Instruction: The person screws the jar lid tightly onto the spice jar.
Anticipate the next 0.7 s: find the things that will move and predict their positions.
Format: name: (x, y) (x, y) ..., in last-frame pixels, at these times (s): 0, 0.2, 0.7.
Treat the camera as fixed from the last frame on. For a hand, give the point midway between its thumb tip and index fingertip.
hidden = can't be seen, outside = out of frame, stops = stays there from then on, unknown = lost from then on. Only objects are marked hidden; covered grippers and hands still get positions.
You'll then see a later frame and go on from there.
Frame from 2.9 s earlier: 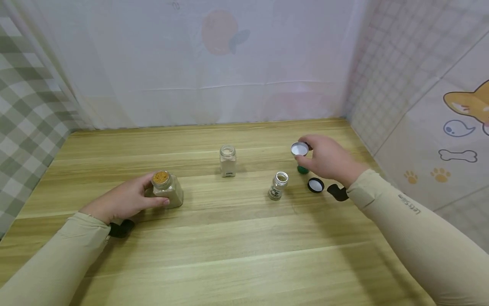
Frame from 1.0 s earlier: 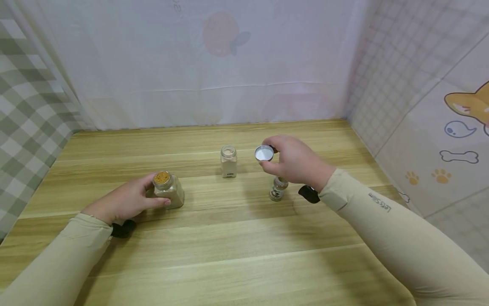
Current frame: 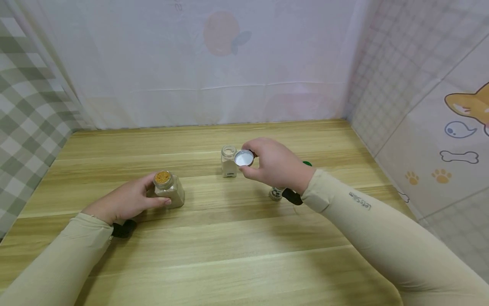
silver metal jar lid: (244, 158) (238, 160) (223, 166)
right hand: (247, 167) (242, 168) (227, 173)

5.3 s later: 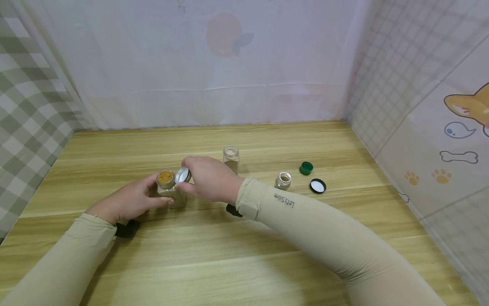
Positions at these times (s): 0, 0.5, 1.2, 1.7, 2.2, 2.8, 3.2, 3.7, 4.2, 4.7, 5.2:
silver metal jar lid: (183, 175) (180, 173) (176, 170) (169, 171) (164, 172) (162, 174) stops
right hand: (184, 181) (181, 179) (174, 176) (170, 179) (167, 182) stops

